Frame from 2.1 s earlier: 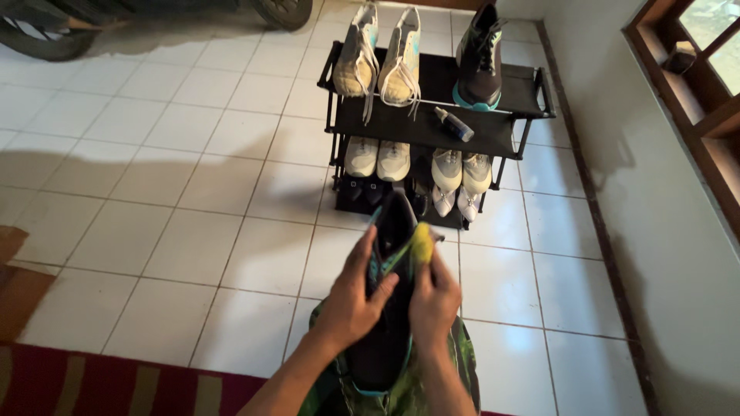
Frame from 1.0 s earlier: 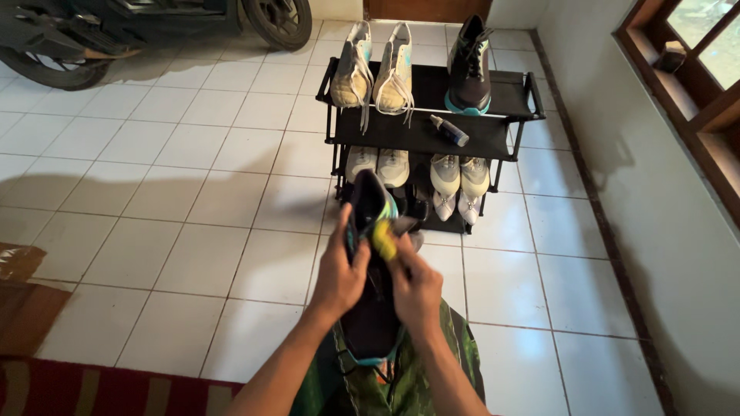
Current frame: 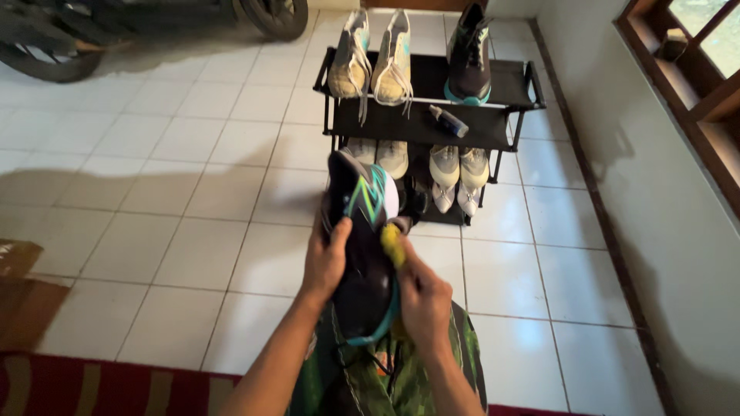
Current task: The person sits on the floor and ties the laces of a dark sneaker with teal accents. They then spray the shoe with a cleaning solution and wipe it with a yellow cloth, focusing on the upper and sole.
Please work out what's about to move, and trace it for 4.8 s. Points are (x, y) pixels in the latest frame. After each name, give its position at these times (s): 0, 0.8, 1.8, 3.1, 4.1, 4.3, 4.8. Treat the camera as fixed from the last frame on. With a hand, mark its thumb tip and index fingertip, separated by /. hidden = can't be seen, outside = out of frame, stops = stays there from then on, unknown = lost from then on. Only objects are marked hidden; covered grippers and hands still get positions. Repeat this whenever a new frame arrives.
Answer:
dark sneaker with teal accents: (365, 248) (368, 242) (375, 230) (364, 239) (367, 234) (370, 219) (371, 215)
yellow and grey cloth: (394, 243) (404, 251) (395, 284) (389, 264) (397, 244) (387, 293) (473, 308)
left hand: (346, 220)/(333, 192) (339, 215)/(338, 198) (363, 210)/(341, 201) (354, 194)/(356, 207) (355, 189)/(357, 202) (350, 186)/(351, 201) (357, 194)/(361, 200)
right hand: (403, 267)/(403, 240) (410, 272)/(415, 254) (392, 300)/(400, 268) (389, 290)/(395, 259) (399, 276)/(399, 250) (388, 322)/(386, 299) (533, 276)/(526, 269)

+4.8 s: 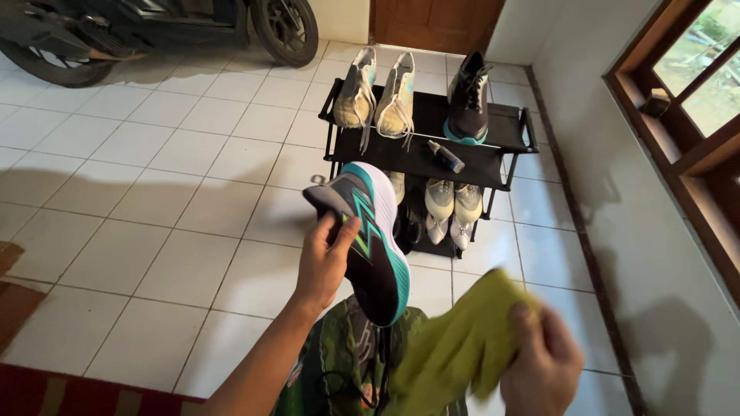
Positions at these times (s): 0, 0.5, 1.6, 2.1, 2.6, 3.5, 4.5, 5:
dark sneaker with teal accents: (370, 240) (377, 266) (363, 303) (363, 313) (369, 311) (380, 287) (365, 291) (363, 284)
yellow and grey cloth: (465, 341) (396, 223) (386, 255) (379, 256) (387, 236) (397, 218) (395, 221) (389, 302)
left hand: (358, 219)/(362, 225) (373, 241)/(386, 242) (365, 273)/(372, 264) (367, 272)/(371, 274) (377, 289)/(385, 275) (379, 279)/(389, 258) (359, 259)/(371, 255) (347, 244)/(355, 241)
right hand: (525, 312)/(518, 304) (396, 263)/(388, 240) (376, 295)/(379, 264) (378, 301)/(384, 263) (401, 250)/(394, 227) (410, 236)/(412, 210) (400, 252)/(403, 223) (393, 331)/(390, 305)

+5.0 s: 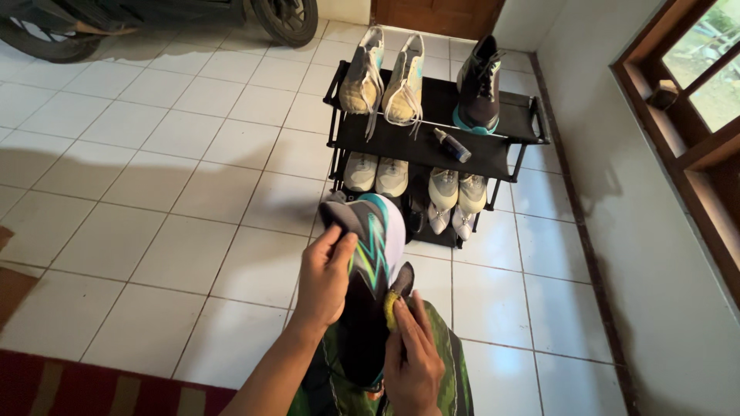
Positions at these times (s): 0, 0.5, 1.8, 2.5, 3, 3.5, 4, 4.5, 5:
dark sneaker with teal accents: (370, 277) (375, 283) (372, 271) (368, 253) (357, 218) (371, 227) (355, 218) (364, 237) (390, 242)
yellow and grey cloth: (397, 296) (392, 235) (383, 232) (396, 290) (372, 294) (397, 295) (389, 317) (377, 338) (450, 279)
left hand: (354, 236)/(363, 233) (380, 266)/(384, 241) (374, 267)/(371, 232) (359, 247)/(352, 204) (334, 219)/(324, 172) (352, 245)/(347, 197) (322, 232)/(315, 185) (318, 240)/(310, 189) (340, 237)/(353, 228)
right hand: (400, 325)/(397, 299) (398, 270)/(394, 236) (391, 265)/(388, 234) (401, 319)/(398, 292) (384, 331)/(372, 312) (415, 257)/(414, 233) (403, 310)/(405, 294) (426, 291)/(398, 285) (439, 299)/(443, 270)

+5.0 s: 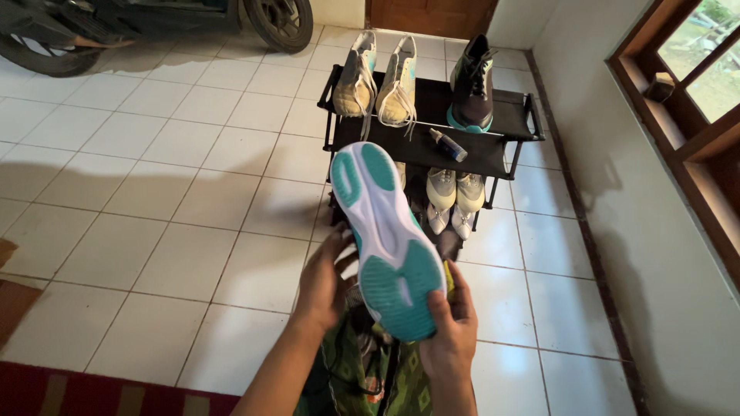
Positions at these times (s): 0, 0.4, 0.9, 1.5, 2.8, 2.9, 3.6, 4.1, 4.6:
dark sneaker with teal accents: (387, 240) (376, 256) (371, 248) (371, 247) (373, 254) (377, 255) (388, 257) stops
yellow and grey cloth: (447, 275) (408, 267) (398, 308) (363, 264) (451, 310) (437, 311) (428, 306) (388, 307) (403, 243)
left hand: (337, 236)/(350, 227) (371, 258)/(377, 248) (336, 243)/(382, 252) (356, 271)/(361, 249) (351, 258)/(352, 245) (357, 258)/(355, 243) (378, 268)/(362, 246) (371, 263)/(351, 244) (389, 289)/(366, 247)
right hand: (436, 295)/(440, 266) (400, 310)/(412, 281) (404, 343)/(404, 324) (387, 289)/(379, 266) (475, 307)/(468, 299) (460, 316)/(452, 297) (434, 290)/(439, 271) (392, 329)/(391, 307) (400, 256)/(398, 240)

